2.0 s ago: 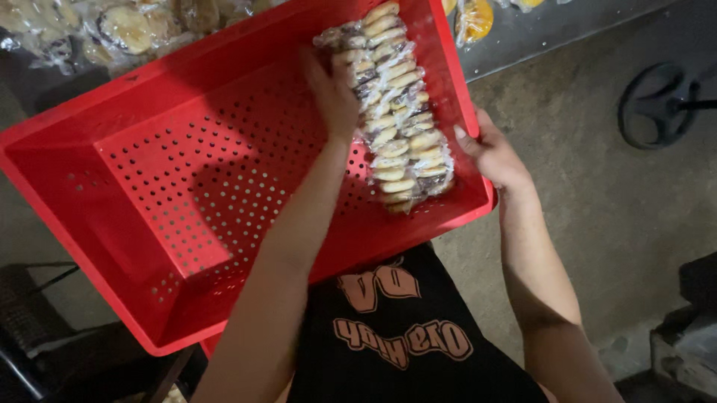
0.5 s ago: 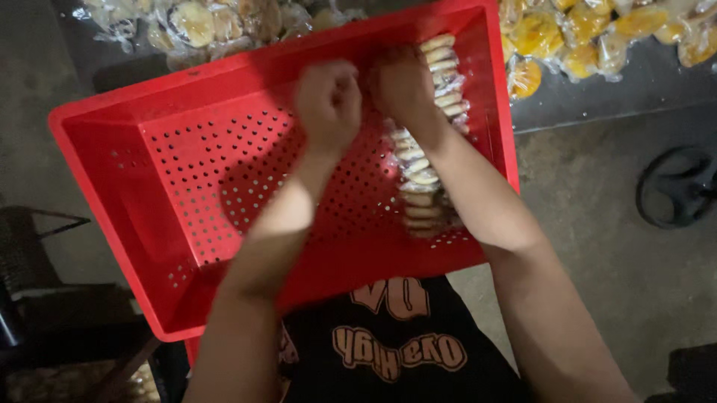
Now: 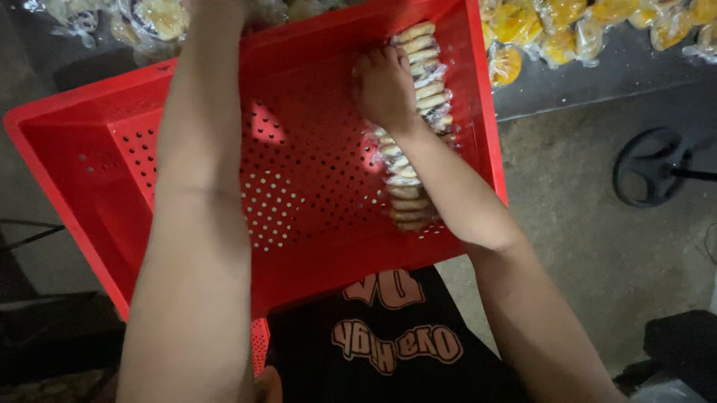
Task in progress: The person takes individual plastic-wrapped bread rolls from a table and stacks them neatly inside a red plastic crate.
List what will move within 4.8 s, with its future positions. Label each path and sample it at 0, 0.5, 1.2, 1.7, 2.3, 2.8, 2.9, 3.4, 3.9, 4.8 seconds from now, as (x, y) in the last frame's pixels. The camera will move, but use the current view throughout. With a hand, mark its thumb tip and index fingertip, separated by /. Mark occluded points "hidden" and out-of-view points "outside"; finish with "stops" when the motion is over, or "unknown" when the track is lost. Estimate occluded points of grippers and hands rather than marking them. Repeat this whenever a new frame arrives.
red plastic crate: (269, 162) (269, 162) (269, 162) (281, 156) (283, 163) (281, 167) (273, 167) (260, 152) stops
right hand: (356, 76)/(362, 62) (358, 94)/(361, 64) (514, 147)/(533, 128) (490, 148)/(509, 127) (514, 149)/(520, 138) (496, 130)/(504, 111) (487, 125)/(495, 107) (454, 84)/(454, 52) outside outside

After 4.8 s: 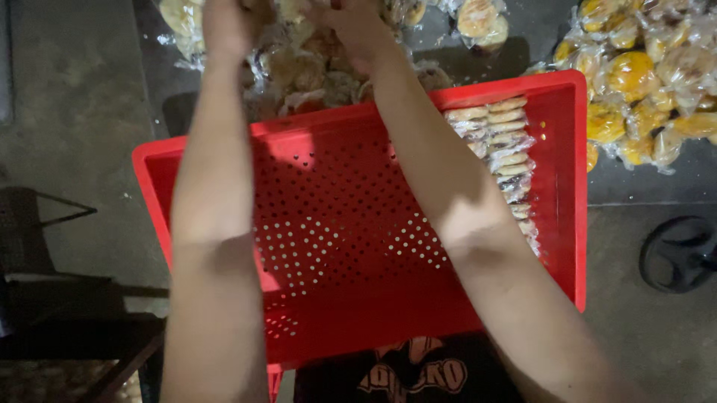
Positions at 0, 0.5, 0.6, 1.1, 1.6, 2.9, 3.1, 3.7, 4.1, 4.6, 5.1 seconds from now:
bunch of wrapped bread rolls: hidden (303, 48) (299, 42) (284, 50) (340, 23) (314, 57) (309, 61) (330, 21) (458, 61) (492, 240) (533, 265)
bunch of wrapped bread rolls: hidden hidden hidden hidden (242, 28) (268, 76) (271, 83) (273, 82) (254, 92) (308, 155) (447, 258)
left hand: (261, 5)/outside (259, 66)/(259, 40) (260, 75)/(260, 48) (273, 84)/(259, 53) (261, 51)/(239, 19) (273, 98)/(249, 54) (279, 107)/(256, 77) (286, 104)/(276, 98) (275, 106)/(270, 110) (252, 156)/(297, 142) (420, 257)/(442, 252)
right hand: (308, 12)/(307, 1) (300, 42)/(308, 26) (300, 41)/(309, 24) (287, 42)/(284, 44) (337, 21)/outside (321, 90)/(310, 54) (316, 92)/(306, 55) (337, 33)/(343, 12) (499, 62)/(468, 49) (511, 258)/(484, 212) (569, 269)/(524, 218)

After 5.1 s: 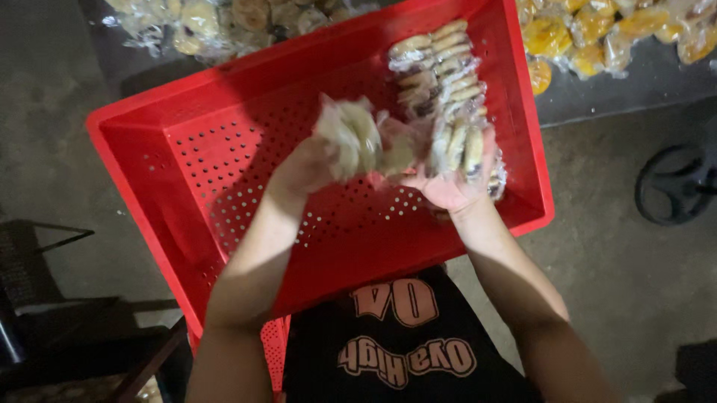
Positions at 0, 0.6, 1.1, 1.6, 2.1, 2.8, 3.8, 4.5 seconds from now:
bunch of wrapped bread rolls: (457, 148) (390, 183) (372, 119) (379, 114) (380, 112) (382, 112) (371, 98) (371, 98)
bunch of wrapped bread rolls: (356, 140) (365, 86) (359, 80) (361, 72) (360, 72) (367, 66) (361, 59) (361, 59)
left hand: (328, 141)/(357, 142) (373, 102)/(359, 71) (352, 93)/(338, 69) (373, 90)/(348, 79) (364, 82)/(354, 71) (376, 86)/(366, 72) (260, 144)/(239, 117) (206, 192)/(172, 169)
right hand: (488, 139)/(439, 102) (385, 211)/(389, 183) (370, 143)/(378, 106) (395, 115)/(386, 78) (393, 114)/(388, 64) (390, 118)/(376, 65) (374, 131)/(378, 70) (385, 125)/(414, 69)

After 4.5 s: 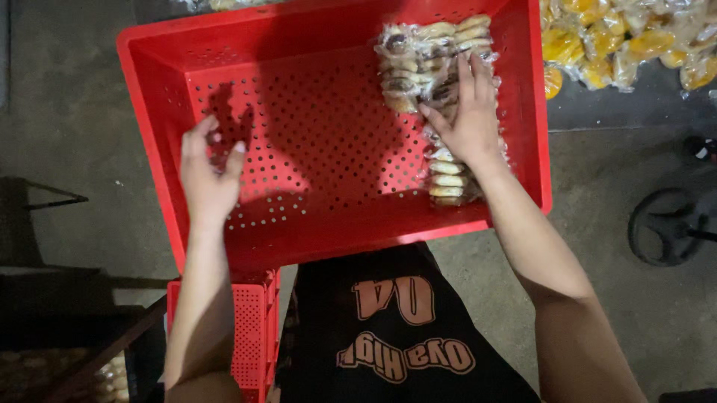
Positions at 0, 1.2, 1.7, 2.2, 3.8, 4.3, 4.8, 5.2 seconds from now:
bunch of wrapped bread rolls: hidden hidden hidden hidden outside outside outside (436, 156)
left hand: (240, 145)/(212, 116) outside outside outside outside outside (349, 35)/outside (423, 177)/(423, 145)

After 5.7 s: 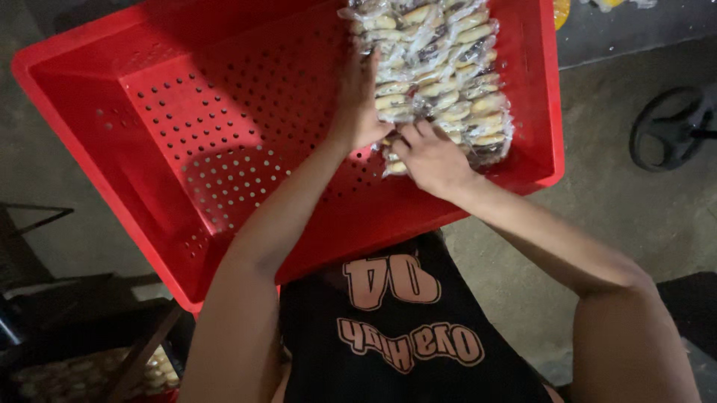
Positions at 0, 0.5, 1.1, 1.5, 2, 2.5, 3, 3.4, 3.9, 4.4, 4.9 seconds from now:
bunch of wrapped bread rolls: (394, 98) (390, 96) (385, 93) (393, 84) stops
bunch of wrapped bread rolls: (398, 154) (404, 140) (401, 135) (406, 121) (401, 123) (400, 126) (396, 128) (400, 124) stops
left hand: (397, 123)/(371, 46) (397, 105)/(365, 69) (396, 99)/(349, 52) unknown
right hand: (413, 161)/(401, 143) (405, 165)/(417, 161) (396, 172)/(398, 165) (398, 159)/(407, 162) (396, 158)/(407, 164) (398, 160)/(407, 163) stops

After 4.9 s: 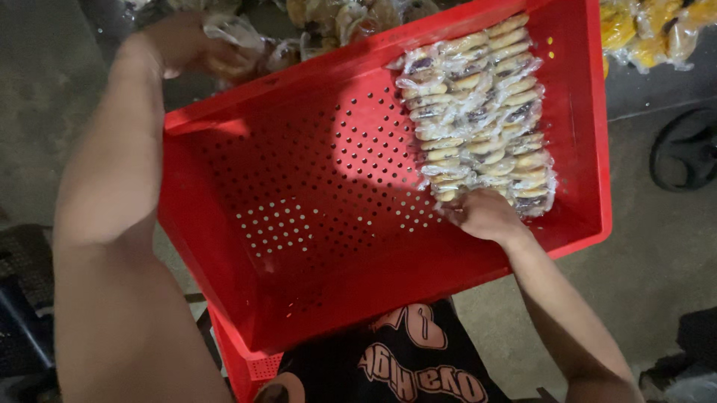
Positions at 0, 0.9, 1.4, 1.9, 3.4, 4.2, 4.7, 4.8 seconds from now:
red plastic crate: (383, 168) (383, 168) (383, 168) (383, 168) (383, 168) (377, 167) (366, 159) (371, 157)
bunch of wrapped bread rolls: (233, 47) (317, 163) (432, 236) (458, 240) (474, 216) (482, 222) stops
single wrapped bread roll: hidden (378, 155) (480, 223) (536, 216) (512, 274) (521, 225) stops
left hand: (241, 62)/(243, 25) (285, 153)/(296, 139) (404, 209)/(427, 193) (441, 241)/(454, 221) (441, 226)/(468, 226) (490, 238)/(512, 223) (463, 93)/(421, 60) (440, 67)/(412, 39)
right hand: (443, 213)/(451, 212) (469, 214)/(467, 198) (482, 207)/(473, 188) (534, 209)/(538, 200) (510, 265)/(508, 252) (593, 200)/(599, 200) (592, 188)/(593, 188) (594, 189)/(595, 185)

